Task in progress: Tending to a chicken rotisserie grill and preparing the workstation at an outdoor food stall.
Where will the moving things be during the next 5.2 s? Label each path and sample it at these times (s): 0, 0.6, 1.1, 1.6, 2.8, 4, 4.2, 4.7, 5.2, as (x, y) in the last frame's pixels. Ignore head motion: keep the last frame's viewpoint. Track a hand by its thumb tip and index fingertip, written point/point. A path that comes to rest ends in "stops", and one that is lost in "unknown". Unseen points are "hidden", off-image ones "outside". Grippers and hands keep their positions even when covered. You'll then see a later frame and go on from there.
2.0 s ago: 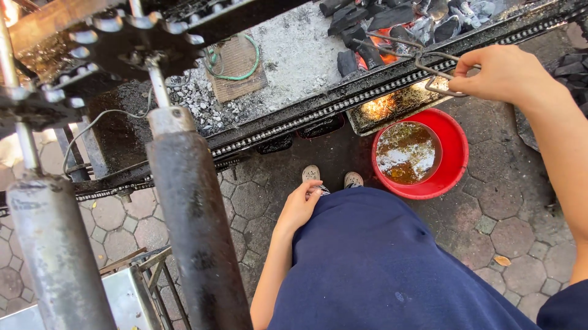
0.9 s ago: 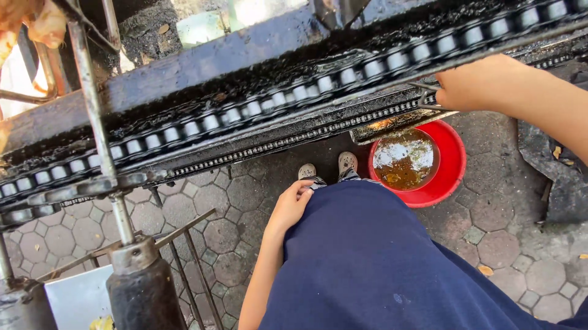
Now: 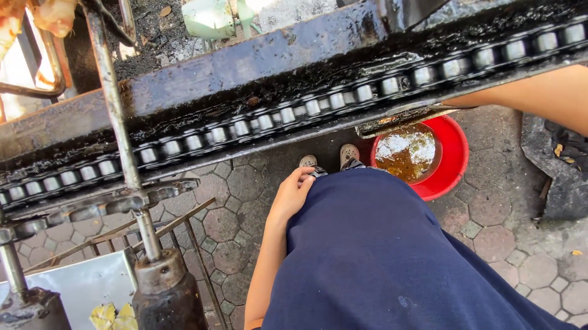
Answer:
metal wire tongs: (419, 87) (413, 90) (432, 33) (441, 15) (528, 62) (492, 43) (493, 45) (461, 59) (469, 41)
left hand: (313, 179)/(312, 170) (308, 181)/(308, 172) (313, 179)/(312, 169) (307, 186)/(307, 177) (307, 190)/(307, 180) (307, 187)/(307, 178) (307, 186)/(307, 177) (315, 183)/(314, 173) (324, 182)/(325, 167)
right hand: (467, 82)/(469, 63) (452, 118)/(467, 112) (452, 55)/(462, 52) (451, 27)/(463, 24) (562, 108)/(583, 110) (540, 85)/(561, 84) (544, 91)/(567, 91) (514, 91)/(526, 84) (516, 80)/(522, 85)

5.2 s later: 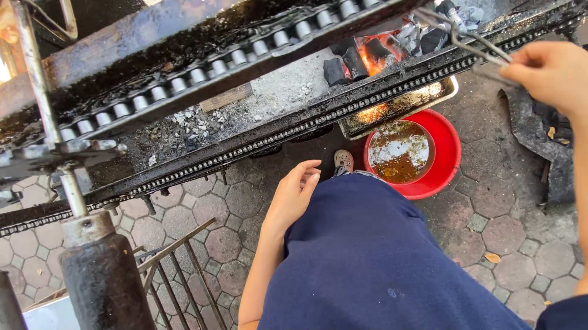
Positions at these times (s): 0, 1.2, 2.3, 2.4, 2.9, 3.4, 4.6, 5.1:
metal wire tongs: (457, 35) (376, 76) (406, 19) (403, 22) (411, 18) (411, 17) (437, 25) (431, 16)
left hand: (316, 176)/(318, 162) (257, 123)/(262, 121) (181, 23)/(175, 23) (184, 25)/(175, 23) (220, 43)/(208, 26) (251, 85)/(235, 68) (251, 95)/(239, 78) (252, 96)/(243, 80)
right hand: (505, 71)/(511, 75) (415, 108)/(422, 104) (428, 58)/(435, 62) (423, 52)/(431, 54) (422, 32)/(430, 32) (431, 47)/(441, 50) (478, 57)/(500, 54) (474, 38)/(495, 32)

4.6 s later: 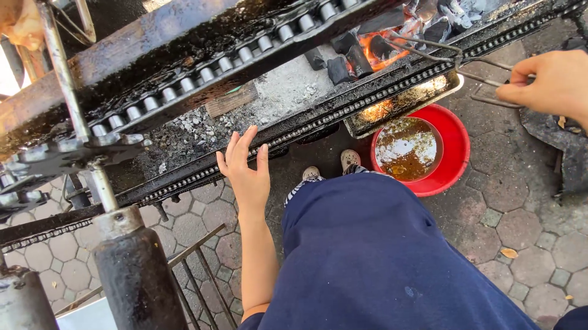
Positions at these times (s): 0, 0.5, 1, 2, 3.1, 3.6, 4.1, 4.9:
metal wire tongs: (458, 60) (452, 51) (425, 54) (422, 58) (444, 63) (437, 59) (416, 81) (429, 75)
left hand: (266, 145)/(255, 129) (268, 146)/(259, 131) (267, 146)/(258, 131) (264, 147)/(255, 132) (260, 158)/(251, 143) (264, 157)/(255, 141) (269, 159)/(261, 144) (281, 162)/(276, 145)
right hand: (504, 95)/(529, 93) (500, 77)/(523, 71) (465, 83)/(476, 70) (459, 100)/(479, 107) (494, 101)/(518, 106) (488, 88)/(512, 81) (461, 109)/(487, 96) (496, 110)/(490, 96)

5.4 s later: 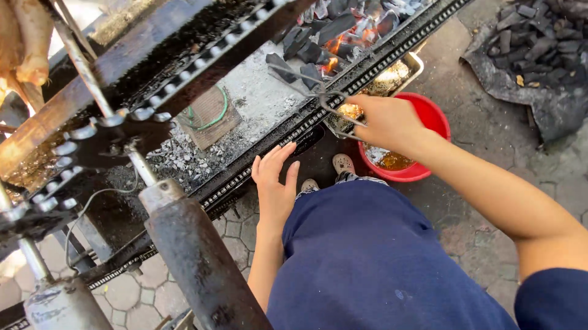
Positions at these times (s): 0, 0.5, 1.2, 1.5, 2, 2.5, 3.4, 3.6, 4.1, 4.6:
metal wire tongs: (322, 95) (354, 65) (353, 60) (363, 59) (355, 61) (374, 60) (357, 11) (351, 15) (353, 87) (357, 102)
left hand: (298, 164)/(293, 147) (307, 155)/(302, 138) (278, 164)/(275, 144) (301, 161)/(294, 146) (307, 159)/(303, 143) (301, 164)/(297, 148) (297, 169)/(291, 154) (294, 172)/(288, 157) (295, 175)/(290, 161) (303, 176)/(300, 160)
right hand: (359, 125)/(350, 100) (374, 97)/(372, 88) (373, 77)/(370, 74) (379, 82)/(379, 75) (357, 84)/(352, 81) (370, 93)/(366, 87) (361, 46)/(363, 40) (363, 45)/(364, 36) (383, 129)/(381, 117) (360, 155)/(366, 146)

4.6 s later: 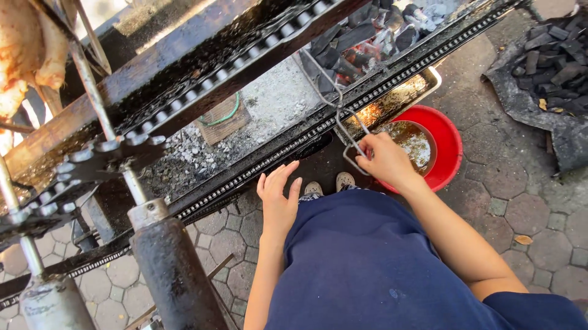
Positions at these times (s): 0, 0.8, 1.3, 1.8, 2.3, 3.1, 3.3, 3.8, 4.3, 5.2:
metal wire tongs: (339, 108) (379, 143) (364, 152) (299, 241) (183, 287) (213, 296) (220, 298) stops
rotisserie spit with dark handle: (171, 266) (171, 266) (171, 266) hidden hidden hidden hidden (312, 185) (396, 47) (410, 18)
rotisserie spit with silver handle: (55, 304) hidden hidden hidden hidden hidden hidden (236, 168) (247, 107) (268, 83)
left hand: (300, 180)/(297, 164) (305, 195)/(301, 179) (309, 219)/(304, 204) (287, 290)/(278, 278) (346, 281)/(322, 277) (303, 291)/(297, 284) (286, 251)/(280, 240) (204, 183)/(253, 138) (249, 90)/(271, 74) (277, 70)/(286, 42)
right hand: (359, 159)/(365, 150) (366, 192)/(368, 184) (376, 201)/(376, 193) (361, 249)/(359, 241) (226, 262)/(222, 256) (349, 218)/(343, 217) (350, 187)/(344, 182) (347, 128)/(305, 112) (408, 17)/(376, 5) (395, 34)/outside

